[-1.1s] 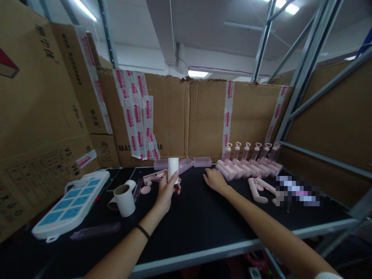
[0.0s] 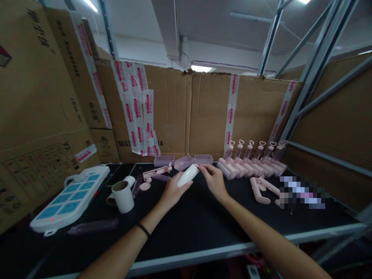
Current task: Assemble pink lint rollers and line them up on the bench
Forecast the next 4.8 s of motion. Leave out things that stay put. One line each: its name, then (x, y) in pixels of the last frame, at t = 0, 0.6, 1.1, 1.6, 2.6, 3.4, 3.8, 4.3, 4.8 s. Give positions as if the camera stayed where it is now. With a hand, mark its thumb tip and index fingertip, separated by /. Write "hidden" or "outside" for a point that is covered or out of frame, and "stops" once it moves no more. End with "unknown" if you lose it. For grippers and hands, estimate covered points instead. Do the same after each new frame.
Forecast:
white adhesive paper roll: (188, 176) (188, 178) (188, 178) (188, 175) (178, 175) (185, 179) stops
round pink end cap: (262, 187) (262, 187) (262, 187) (262, 187) (264, 188) (202, 184) (197, 183) (195, 184) (194, 185)
left hand: (191, 182)/(190, 175) (191, 184)/(190, 177) (192, 184)/(191, 182) (192, 181)/(191, 181) (179, 173)/(184, 177) (191, 182)/(187, 176) (188, 180)/(185, 174) (186, 178)/(180, 169) (185, 177)/(180, 167)
right hand: (200, 168)/(197, 166) (198, 169)/(198, 173) (198, 169)/(200, 174) (202, 168)/(192, 166) (263, 188)/(266, 192) (201, 182)/(205, 179) (199, 180)/(199, 175) (195, 187)/(197, 178) (193, 190)/(197, 176)

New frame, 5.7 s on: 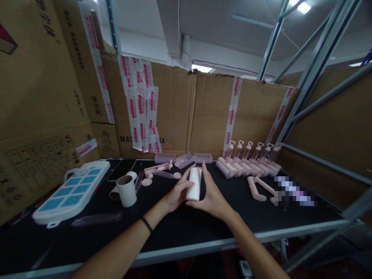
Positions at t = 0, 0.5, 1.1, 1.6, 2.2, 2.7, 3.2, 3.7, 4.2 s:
white adhesive paper roll: (194, 184) (188, 180) (184, 178) (182, 177) (184, 176) (188, 182) (191, 183) (193, 186) (177, 175)
pink U-shaped roller frame: (253, 189) (253, 189) (252, 176) (192, 176) (191, 176) (195, 183) (198, 185) (197, 189) (183, 171)
left hand: (194, 184)/(196, 167) (192, 174)/(189, 164) (185, 170)/(185, 164) (184, 171)/(179, 165) (187, 173)/(183, 165) (192, 178)/(188, 170) (197, 182)/(194, 171) (197, 186)/(194, 168) (179, 169)/(174, 164)
right hand: (189, 203)/(205, 163) (207, 183)/(213, 164) (249, 172)/(247, 174) (193, 165)/(190, 174) (192, 166)/(189, 174) (196, 164)/(190, 169) (196, 166)/(194, 171) (199, 169)/(196, 175) (184, 178)/(184, 176)

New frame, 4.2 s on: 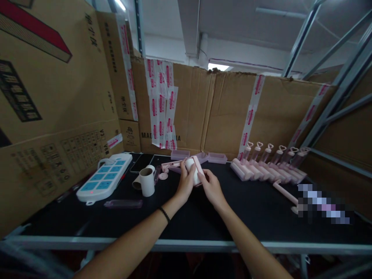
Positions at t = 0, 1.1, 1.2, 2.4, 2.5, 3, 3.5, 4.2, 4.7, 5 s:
white adhesive paper roll: (192, 170) (203, 206) (203, 209) (192, 170) (193, 171) (194, 171) (194, 171) (193, 174) (193, 173) (198, 173)
pink U-shaped roller frame: (199, 167) (203, 219) (202, 222) (200, 170) (200, 171) (202, 170) (202, 171) (201, 173) (201, 174) (207, 172)
translucent purple handle: (178, 170) (178, 170) (178, 171) (217, 168) (218, 169) (217, 170) (217, 171) (218, 174) (217, 173) (223, 168)
left hand: (194, 165)/(190, 160) (205, 216)/(226, 212) (204, 220)/(226, 218) (198, 165)/(195, 161) (200, 166)/(196, 160) (200, 167)/(193, 157) (200, 167)/(195, 160) (201, 169)/(198, 162) (200, 169)/(196, 162) (200, 165)/(201, 163)
right hand: (199, 174)/(198, 173) (186, 168)/(185, 165) (180, 172)/(181, 168) (215, 171)/(218, 169) (216, 171)/(219, 170) (215, 171)/(220, 172) (216, 172)/(220, 172) (214, 178)/(218, 173) (211, 177)/(217, 174) (218, 170)/(221, 166)

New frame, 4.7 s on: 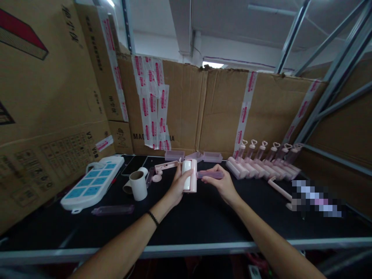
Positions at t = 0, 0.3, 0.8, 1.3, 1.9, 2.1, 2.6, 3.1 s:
white adhesive paper roll: (187, 175) (192, 174) (200, 178) (219, 173) (232, 168) (216, 182) (208, 193) (207, 198)
pink U-shaped roller frame: (194, 176) (199, 174) (203, 171) (225, 168) (240, 164) (219, 173) (209, 185) (208, 190)
translucent purple handle: (210, 174) (216, 169) (212, 160) (236, 161) (253, 158) (234, 158) (213, 169) (212, 176)
translucent purple roller cover: (194, 156) (194, 156) (194, 156) (195, 158) (213, 187) (216, 200) (213, 209) (210, 211)
left hand: (193, 170)/(189, 163) (193, 167)/(195, 164) (204, 181)/(197, 166) (195, 165)/(192, 152) (200, 185)/(198, 166) (201, 201)/(199, 177) (200, 202)/(198, 176) (201, 202)/(201, 182)
right hand: (205, 178)/(211, 175) (211, 171)/(214, 167) (204, 174)/(205, 173) (227, 170)/(224, 168) (241, 167)/(238, 164) (223, 179)/(225, 175) (211, 191)/(213, 184) (211, 196)/(212, 190)

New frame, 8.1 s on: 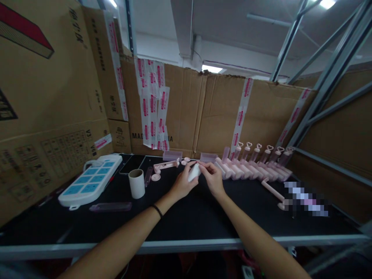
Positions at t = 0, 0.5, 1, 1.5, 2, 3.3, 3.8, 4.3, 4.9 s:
white adhesive paper roll: (194, 172) (192, 172) (184, 165) (173, 164) (190, 171) (186, 166) (189, 164) stops
round pink end cap: (184, 163) (184, 163) (191, 165) (197, 168) (204, 171) (204, 163) (201, 165) (201, 164) (197, 167)
left hand: (197, 179)/(197, 163) (195, 177)/(196, 163) (186, 167)/(183, 156) (178, 166)/(172, 156) (193, 174)/(195, 161) (185, 161)/(179, 159) (188, 161)/(183, 160) (190, 163)/(184, 160) (188, 161)/(187, 160)
right hand: (201, 167)/(201, 169) (198, 167)/(197, 169) (201, 162)/(195, 159) (182, 171)/(182, 172) (203, 170)/(204, 168) (206, 166)/(206, 159) (201, 168)/(202, 161) (201, 168)/(202, 159) (197, 171)/(199, 165)

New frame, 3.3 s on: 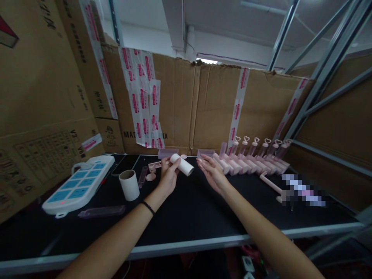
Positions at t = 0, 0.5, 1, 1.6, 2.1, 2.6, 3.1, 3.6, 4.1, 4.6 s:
white adhesive paper roll: (182, 164) (184, 163) (186, 163) (186, 164) (190, 182) (188, 184) (180, 172) (185, 171) (193, 172) (196, 172)
round pink end cap: (201, 160) (197, 163) (197, 162) (193, 165) hidden hidden hidden hidden hidden hidden
pink U-shaped roller frame: (156, 165) (156, 165) (156, 165) (156, 165) (159, 163) (159, 154) (196, 164) (193, 169) (198, 173) (198, 174)
left hand: (180, 160)/(173, 157) (183, 160)/(178, 158) (185, 161)/(179, 158) (183, 159)/(182, 158) (196, 172)/(195, 171) (195, 171)/(194, 170) (178, 162)/(176, 164) (183, 162)/(181, 163) (194, 163)/(192, 160) (201, 167)/(195, 159)
right hand: (202, 164)/(202, 156) (197, 166)/(198, 158) (197, 166)/(198, 157) (193, 169)/(194, 163) (166, 142)/(166, 140) (166, 136)/(167, 133) (197, 154)/(191, 164) (195, 161)/(190, 170) (203, 160)/(196, 165) (205, 158)/(201, 163)

